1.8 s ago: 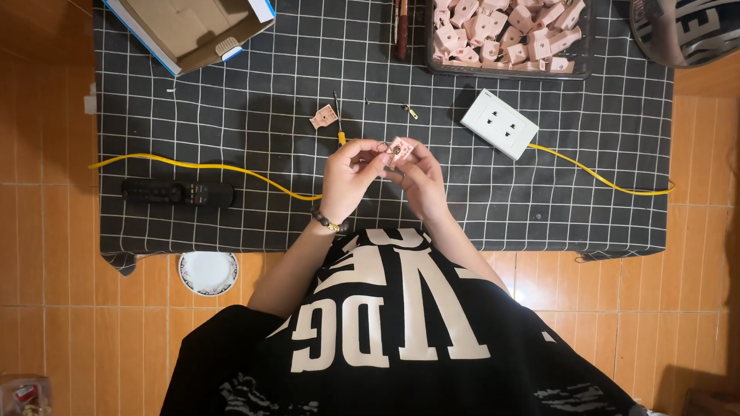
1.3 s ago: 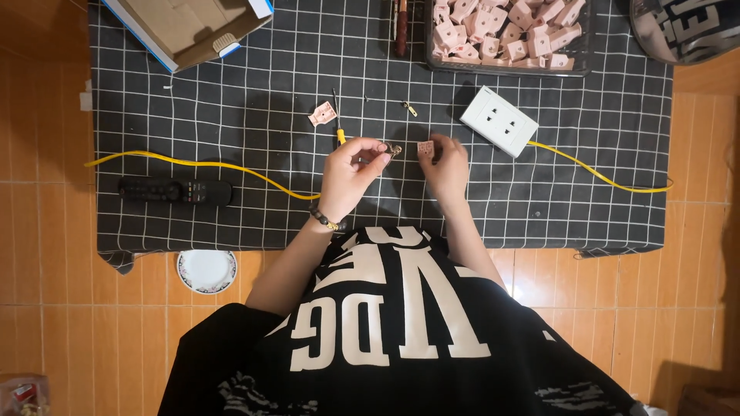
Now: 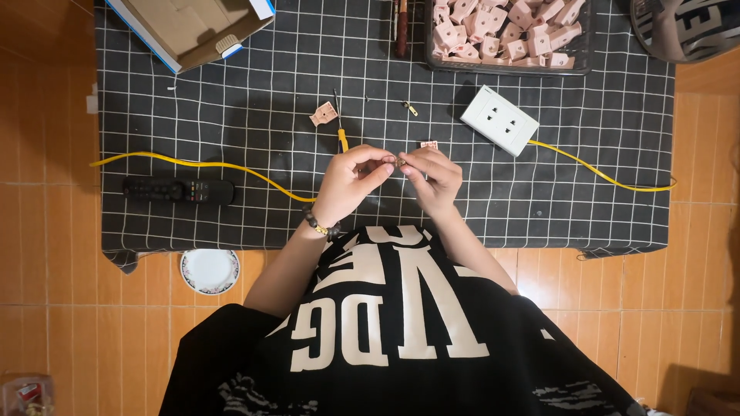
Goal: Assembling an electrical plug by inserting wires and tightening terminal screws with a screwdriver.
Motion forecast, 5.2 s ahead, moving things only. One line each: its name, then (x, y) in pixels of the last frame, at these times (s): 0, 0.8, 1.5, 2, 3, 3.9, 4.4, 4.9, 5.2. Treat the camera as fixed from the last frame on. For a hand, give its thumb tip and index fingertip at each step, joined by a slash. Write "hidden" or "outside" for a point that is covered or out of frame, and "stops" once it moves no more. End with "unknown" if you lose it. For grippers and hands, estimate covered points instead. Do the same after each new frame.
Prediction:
yellow and blue screwdriver: (341, 132) (341, 132) (342, 131) (345, 162) (351, 168) (358, 158) (351, 158) (364, 170) (329, 123)
yellow electrical cable: (264, 178) (265, 179) (265, 171) (251, 165) (257, 166) (255, 167) (253, 168) (255, 171) (261, 170)
brass plug prong: (399, 163) (401, 159) (414, 155) (412, 159) (414, 167) (413, 168) (413, 168) (411, 170) (413, 159)
left hand: (391, 168)/(395, 156) (392, 163)/(395, 154) (344, 142)/(340, 128) (346, 166)/(349, 155) (351, 165)/(349, 162) (365, 159)/(368, 140) (362, 170)/(380, 162) (358, 180)/(373, 181) (327, 132)/(317, 126)
right hand: (399, 165)/(398, 156) (410, 153)/(405, 152) (425, 147)/(422, 145) (422, 155)/(420, 152) (420, 165)/(420, 164) (418, 160)/(418, 159) (422, 160)/(420, 162) (414, 161)/(414, 163) (425, 156)/(423, 157)

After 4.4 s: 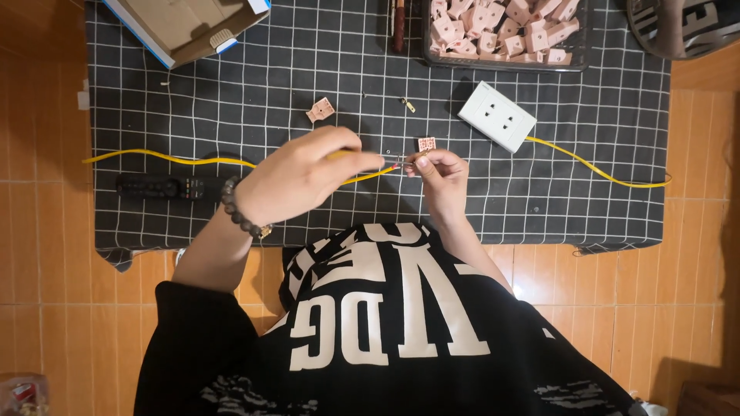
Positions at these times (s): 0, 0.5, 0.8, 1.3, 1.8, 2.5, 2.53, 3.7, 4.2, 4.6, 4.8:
yellow and blue screwdriver: (347, 155) (360, 167) (324, 120) (327, 136) stops
brass plug prong: (409, 105) (409, 105) (409, 105) (409, 105) (406, 104) (396, 142) (396, 142) (398, 148) (399, 154) (399, 158) (398, 162)
left hand: (357, 167)/(376, 159) (354, 177)/(369, 179) (323, 129)/(312, 123) (392, 152)/(394, 150) (392, 164)/(394, 160) (388, 148)/(390, 146) (388, 148)/(390, 146) (384, 154)/(388, 147) (389, 158)/(391, 148) stops
right hand: (418, 157)/(416, 159) (411, 158)/(410, 160) (422, 153)/(419, 154) (418, 151)/(414, 153) (405, 109)/(414, 98) (399, 147)/(398, 141) (400, 147)/(398, 141) (399, 147)/(399, 144) (405, 149)/(401, 146) (403, 158)/(402, 151) (401, 165)/(402, 154)

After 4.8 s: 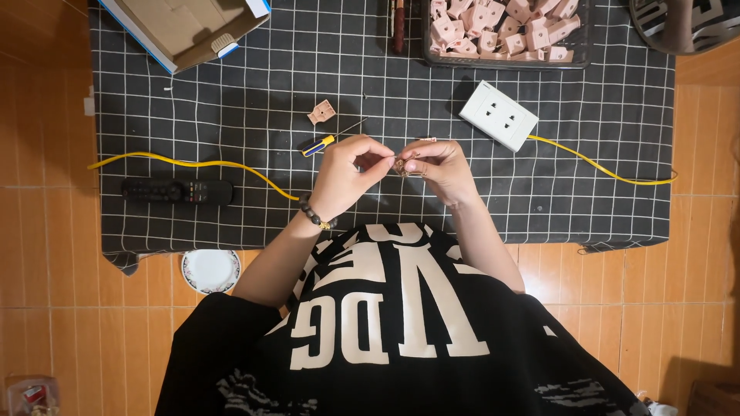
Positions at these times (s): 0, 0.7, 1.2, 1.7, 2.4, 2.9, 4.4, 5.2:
yellow and blue screwdriver: (330, 139) (330, 139) (330, 139) (330, 139) (330, 139) (330, 139) (334, 167) (340, 163)
yellow electrical cable: (261, 176) (263, 177) (260, 182) (260, 183) (260, 179) (258, 180) (237, 162) (231, 163)
left hand: (392, 159)/(393, 155) (391, 156)/(391, 155) (390, 162)/(390, 162) (388, 162)/(386, 166) (389, 171)/(391, 170) (391, 166)/(391, 164) (330, 176)/(334, 158) (335, 160)/(339, 157)

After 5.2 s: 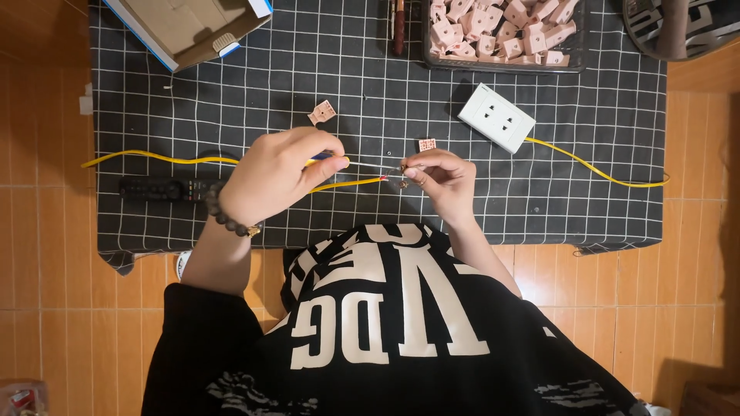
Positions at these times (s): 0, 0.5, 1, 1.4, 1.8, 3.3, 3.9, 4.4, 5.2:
pink plug base shell: (427, 144) (427, 144) (427, 144) (427, 144) (427, 144) (427, 144) (427, 144) (428, 145) (412, 127)
yellow and blue screwdriver: (343, 163) (347, 154) (349, 154) (348, 152) (353, 156) (333, 130) (365, 106) stops
yellow electrical cable: (234, 162) (230, 163) (231, 163) (234, 163) (237, 163) (262, 167) (261, 172) (266, 167) (268, 172)
brass plug prong: (404, 184) (407, 181) (405, 181) (407, 179) (407, 179) (409, 176) (412, 124) (416, 112) (421, 116)
brass plug prong: (404, 169) (405, 164) (405, 164) (405, 164) (407, 164) (407, 161) (403, 111) (405, 104) (409, 108)
left hand: (338, 159)/(342, 157) (343, 155)/(351, 133) (343, 155)/(359, 130) (339, 146)/(352, 118) (344, 152)/(360, 127) (333, 138)/(331, 127) (373, 147)/(384, 133) (387, 130)/(389, 112) (392, 144)/(393, 132)
right hand: (402, 170)/(407, 163) (402, 168)/(407, 158) (400, 167)/(405, 158) (404, 166)/(408, 156) (404, 168)/(408, 158) (406, 160)/(409, 154) (407, 151)/(410, 134) (424, 149)/(439, 130) (415, 128)/(413, 116)

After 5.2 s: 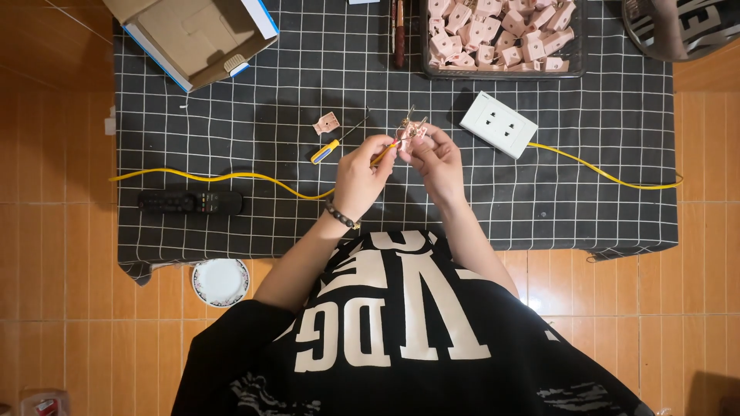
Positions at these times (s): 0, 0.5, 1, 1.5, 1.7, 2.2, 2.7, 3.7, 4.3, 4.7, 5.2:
pink plug base shell: (412, 135) (408, 133) (391, 164) (391, 164) (392, 168) (392, 169) (392, 173) (409, 148) (401, 166) (397, 174) (397, 174)
yellow electrical cable: (274, 181) (275, 183) (267, 189) (258, 185) (259, 186) (259, 187) (261, 185) (278, 187) (256, 188) (291, 205) (296, 206)
brass plug prong: (420, 124) (416, 124) (408, 141) (399, 158) (400, 160) (399, 163) (406, 153) (419, 133) (406, 148) (401, 156) (404, 160)
brass plug prong: (408, 117) (402, 119) hidden hidden hidden hidden hidden (388, 137) (391, 157) (389, 165) (391, 166)
left hand: (392, 152)/(393, 140) (395, 153)/(391, 149) (391, 149)/(400, 148) (383, 154)/(391, 153) (384, 159)/(393, 158) (387, 163)/(391, 160) (391, 162)/(394, 159) (391, 168)/(384, 182) (385, 149)/(389, 153) (385, 153)/(388, 161) (390, 158)/(391, 162)
right hand: (415, 136)/(413, 125) (406, 142)/(405, 129) (390, 160)/(386, 148) (387, 172)/(381, 156) (389, 175)/(382, 159) (390, 180)/(381, 164) (388, 172)/(381, 170) (414, 140)/(401, 139) (400, 155)/(388, 156) (397, 165)/(385, 171) (393, 174)/(386, 171)

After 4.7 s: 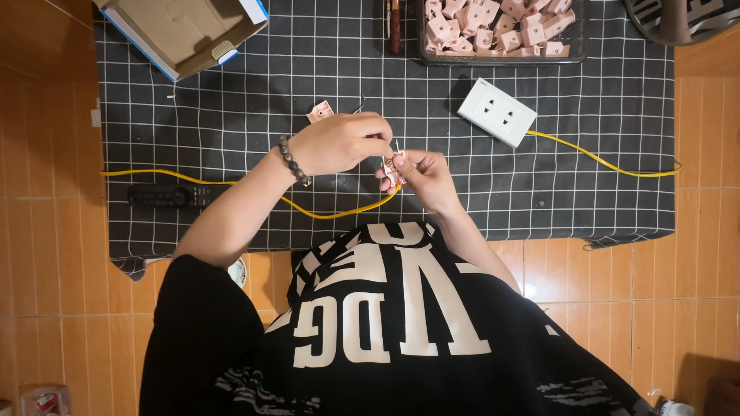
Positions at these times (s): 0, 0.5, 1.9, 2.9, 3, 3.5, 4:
pink plug base shell: (393, 168) (394, 168) (399, 159) (407, 160) (406, 160) (405, 153) (402, 144)
pink plug cover shell: (320, 111) (320, 111) (303, 104) (396, 157) (397, 157) (401, 147) (399, 150)
yellow electrical cable: (284, 200) (290, 201) (280, 194) (267, 190) (267, 190) (269, 187) (270, 183)
brass plug prong: (397, 148) (400, 152) (403, 143) hidden hidden (410, 131) (409, 133)
brass plug prong: (385, 157) (387, 159) (393, 144) hidden hidden (401, 129) (397, 132)
left hand: (381, 145)/(384, 154) (386, 150)/(387, 155) (300, 104)/(298, 91) (397, 175)/(400, 156) (398, 176)/(401, 159) (400, 169)/(407, 150) (403, 164)/(404, 124)
right hand: (393, 157)/(380, 163) (389, 167)/(382, 164) (394, 153)/(386, 157) (392, 154)/(387, 143) (393, 157)/(388, 145) (409, 160)/(399, 135) (393, 162)/(390, 139)

